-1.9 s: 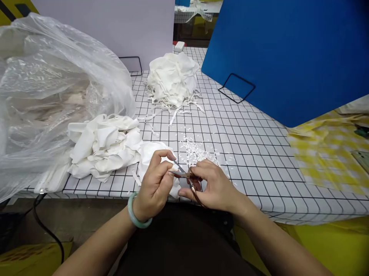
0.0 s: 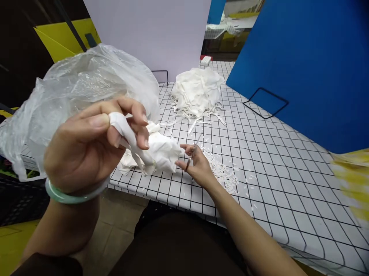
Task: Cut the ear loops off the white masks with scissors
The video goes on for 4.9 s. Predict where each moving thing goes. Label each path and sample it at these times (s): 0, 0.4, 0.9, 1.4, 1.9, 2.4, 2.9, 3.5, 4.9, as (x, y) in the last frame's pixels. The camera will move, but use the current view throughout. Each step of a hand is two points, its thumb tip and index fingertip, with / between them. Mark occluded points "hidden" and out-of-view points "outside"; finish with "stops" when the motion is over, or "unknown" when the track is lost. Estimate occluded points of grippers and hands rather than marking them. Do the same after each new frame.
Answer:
metal scissors: (191, 156) (177, 137) (191, 127) (181, 154) (181, 167) (196, 185) (195, 185) (211, 191) (196, 125)
white face mask: (157, 151) (157, 167) (161, 164) (164, 162) (161, 166) (157, 170) (157, 171) (163, 173) (196, 85)
left hand: (117, 108)/(113, 147) (123, 156)/(119, 170) (160, 152)/(172, 161) (166, 166)/(175, 175) (165, 162)/(174, 174) (182, 172)/(186, 188) (185, 177)/(190, 189) (203, 180)/(207, 193) (206, 124)/(207, 117)
right hand: (178, 162)/(188, 154) (171, 147)/(176, 144) (164, 146)/(172, 141) (168, 162)/(175, 158) (164, 177)/(171, 174) (185, 197)/(202, 199) (184, 197)/(203, 201) (200, 195)/(220, 208) (198, 128)/(199, 130)

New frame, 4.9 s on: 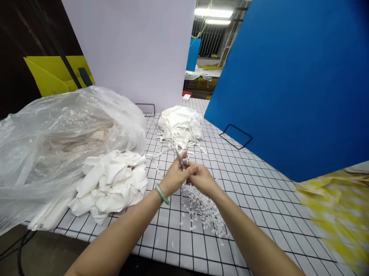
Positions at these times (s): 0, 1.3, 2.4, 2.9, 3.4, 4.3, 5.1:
metal scissors: (182, 163) (177, 165) (169, 185) (175, 223) (181, 235) (189, 237) (205, 225)
white face mask: hidden (137, 167) (147, 200) (154, 214) (150, 211) (154, 211) (158, 227)
left hand: (192, 163)/(192, 155) (151, 178)/(156, 178) (138, 222)/(148, 226) (152, 215)/(162, 227) (165, 227)/(170, 244) (177, 229)/(184, 245) (132, 217)/(141, 213)
right hand: (185, 167)/(185, 168) (165, 172)/(174, 167) (155, 197)/(164, 189) (161, 244)/(170, 227) (170, 260)/(191, 254) (177, 253)/(198, 255) (186, 235)/(195, 227)

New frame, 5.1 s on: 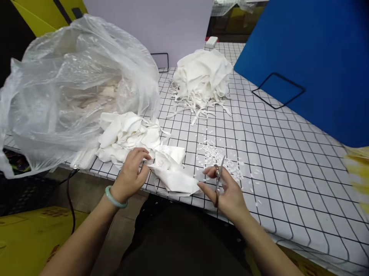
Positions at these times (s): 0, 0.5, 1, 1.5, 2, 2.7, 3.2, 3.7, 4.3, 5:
metal scissors: (219, 175) (195, 146) (162, 136) (179, 149) (192, 173) (193, 174) (215, 180) (168, 175) (206, 88) (205, 162)
white face mask: (172, 173) (174, 168) (168, 173) (172, 175) (170, 170) (159, 166) (161, 166) (163, 166) (204, 67) (204, 67)
left hand: (147, 164)/(155, 161) (155, 154)/(156, 154) (158, 168)/(166, 180) (160, 153)/(170, 163) (175, 165)/(183, 175) (181, 168)/(188, 178) (211, 171)/(214, 182) (155, 180)/(158, 169) (189, 128)/(194, 123) (152, 161)/(154, 156)
right hand: (199, 181)/(208, 176) (179, 156)/(186, 152) (152, 143)/(159, 138) (162, 157)/(171, 155) (180, 187)/(192, 181) (179, 185)/(198, 187) (203, 183)/(219, 195) (174, 185)/(174, 175) (193, 97)/(202, 95) (182, 166)/(193, 163)

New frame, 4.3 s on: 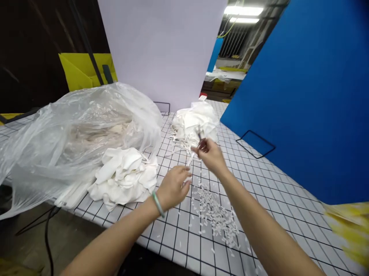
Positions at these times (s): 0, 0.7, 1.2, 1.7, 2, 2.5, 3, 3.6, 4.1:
metal scissors: (201, 141) (202, 215) (192, 229) (187, 190) (192, 183) (192, 210) (193, 235) (194, 234) (206, 237)
white face mask: hidden (159, 212) (160, 228) (162, 224) (169, 224) (170, 229) (155, 220) (156, 219) (162, 219)
left hand: (187, 174)/(191, 171) (148, 205)/(151, 200) (142, 200)/(148, 201) (155, 209)/(149, 217) (163, 220)/(163, 233) (176, 210)/(180, 222) (184, 225)/(190, 237) (185, 226)/(188, 239) (200, 227)/(202, 242)
right hand: (190, 146)/(198, 145) (180, 217)/(190, 214) (178, 236)/(186, 228) (170, 207)/(177, 198) (174, 200)/(180, 190) (177, 222)/(183, 217) (185, 254)/(196, 248) (183, 251)/(199, 254) (197, 246)/(214, 261)

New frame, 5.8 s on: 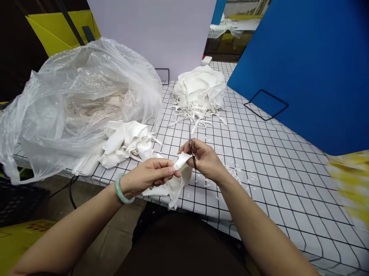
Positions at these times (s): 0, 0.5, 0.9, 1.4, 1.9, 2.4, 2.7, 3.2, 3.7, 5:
metal scissors: (193, 150) (196, 163) (200, 181) (201, 180) (212, 183) (200, 184) (189, 154) (170, 131) (198, 163) (189, 172)
white face mask: (175, 178) (168, 183) (152, 176) (151, 176) (154, 176) (168, 181) (173, 171) (200, 83) stops
white face mask: hidden hidden hidden hidden hidden hidden hidden (137, 133) (142, 140) (168, 155)
left hand: (178, 168)/(179, 178) (181, 158)/(187, 168) (188, 170)/(195, 179) (191, 173)/(198, 180) (205, 175)/(213, 184) (162, 187)/(159, 175) (174, 149)/(176, 151) (174, 157)/(179, 158) (161, 155)/(166, 155) (169, 183)/(174, 187)
right hand: (185, 160)/(187, 153) (180, 175)/(186, 172) (189, 194)/(207, 195) (190, 191)/(210, 196) (203, 188)/(224, 200) (190, 192)/(193, 175) (180, 155)/(181, 149) (167, 135)/(171, 130) (184, 185)/(191, 178) (178, 180)/(178, 172)

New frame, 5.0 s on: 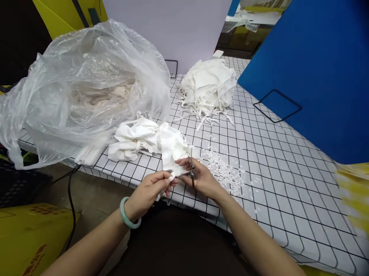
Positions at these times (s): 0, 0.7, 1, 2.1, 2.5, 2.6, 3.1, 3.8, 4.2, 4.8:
metal scissors: (192, 169) (196, 140) (187, 118) (202, 178) (201, 178) (201, 179) (214, 181) (220, 146) (206, 128) (221, 154)
white face mask: (174, 150) (171, 144) (178, 149) (187, 146) (187, 147) (187, 147) (191, 147) (187, 153) (177, 155) (185, 153)
left hand: (172, 178)/(177, 182) (161, 160)/(163, 164) (162, 165)/(171, 169) (189, 167)/(196, 180) (191, 169)/(198, 181) (191, 170)/(198, 181) (206, 171)/(212, 184) (186, 167)/(178, 176) (187, 171)/(183, 179) (207, 166)/(214, 172)
right hand: (181, 176)/(181, 168) (185, 152)/(185, 145) (177, 143)/(181, 138) (192, 191)/(208, 194) (191, 190)/(211, 196) (191, 190)/(210, 196) (204, 189)/(224, 200) (208, 152)/(214, 152) (197, 130)/(202, 128) (195, 168)/(200, 159)

